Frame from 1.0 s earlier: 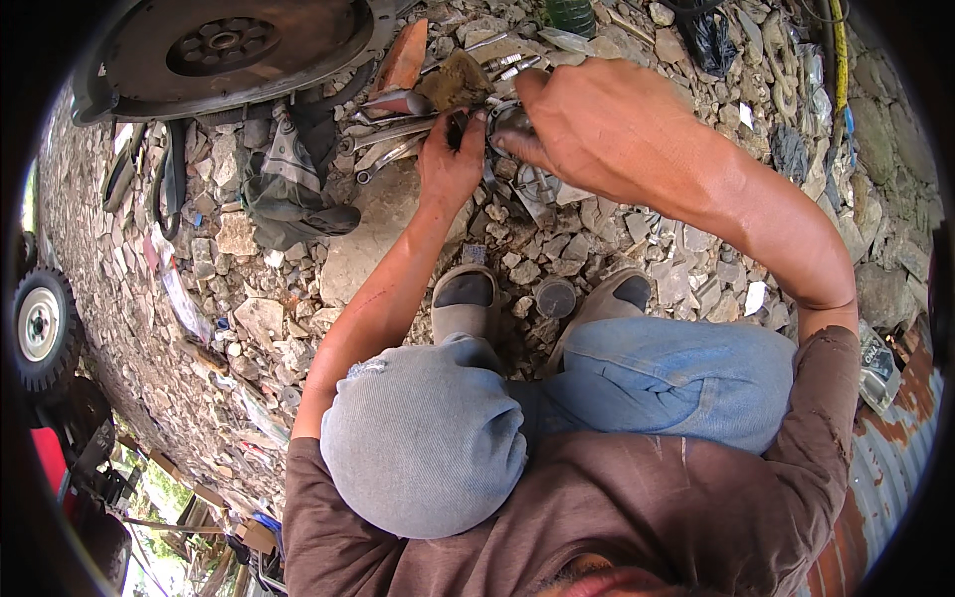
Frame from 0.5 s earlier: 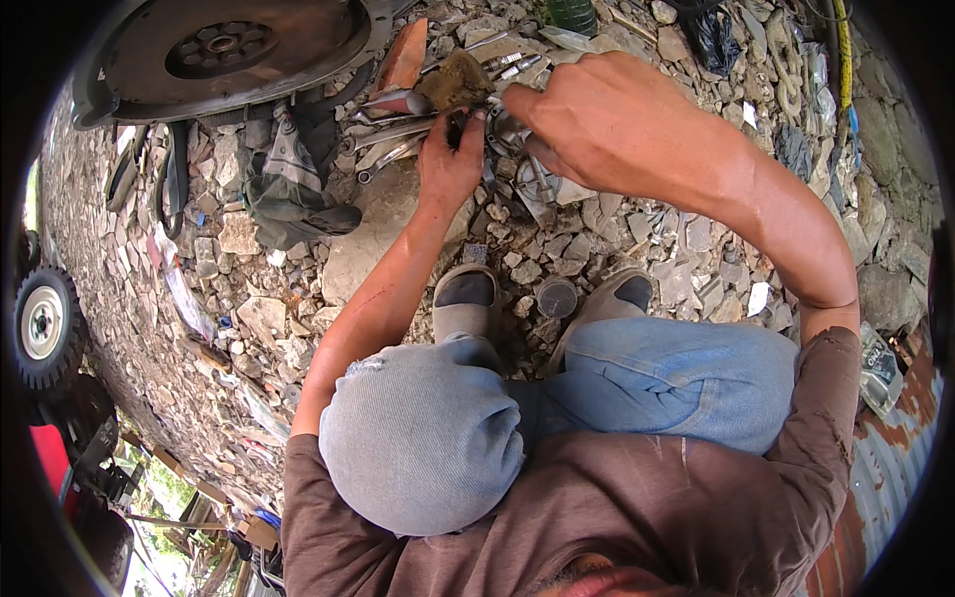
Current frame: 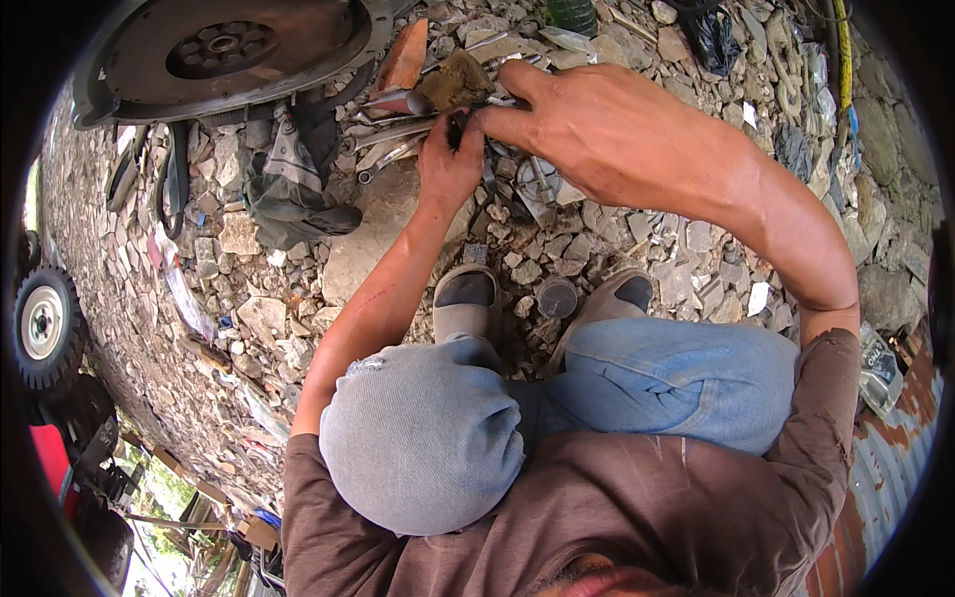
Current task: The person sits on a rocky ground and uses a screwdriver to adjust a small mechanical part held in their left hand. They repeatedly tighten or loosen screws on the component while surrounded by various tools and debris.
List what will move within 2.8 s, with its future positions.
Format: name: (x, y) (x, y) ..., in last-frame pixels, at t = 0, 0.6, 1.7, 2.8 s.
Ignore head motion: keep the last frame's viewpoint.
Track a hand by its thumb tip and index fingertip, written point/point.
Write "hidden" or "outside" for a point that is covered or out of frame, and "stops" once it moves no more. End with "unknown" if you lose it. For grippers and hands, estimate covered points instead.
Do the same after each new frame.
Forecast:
metal screwdriver: (504, 103) (508, 112) (512, 115) (521, 117)
right hand: (541, 133)/(527, 113) (550, 128)/(535, 108) (568, 138)/(564, 121) (573, 142)/(564, 124)

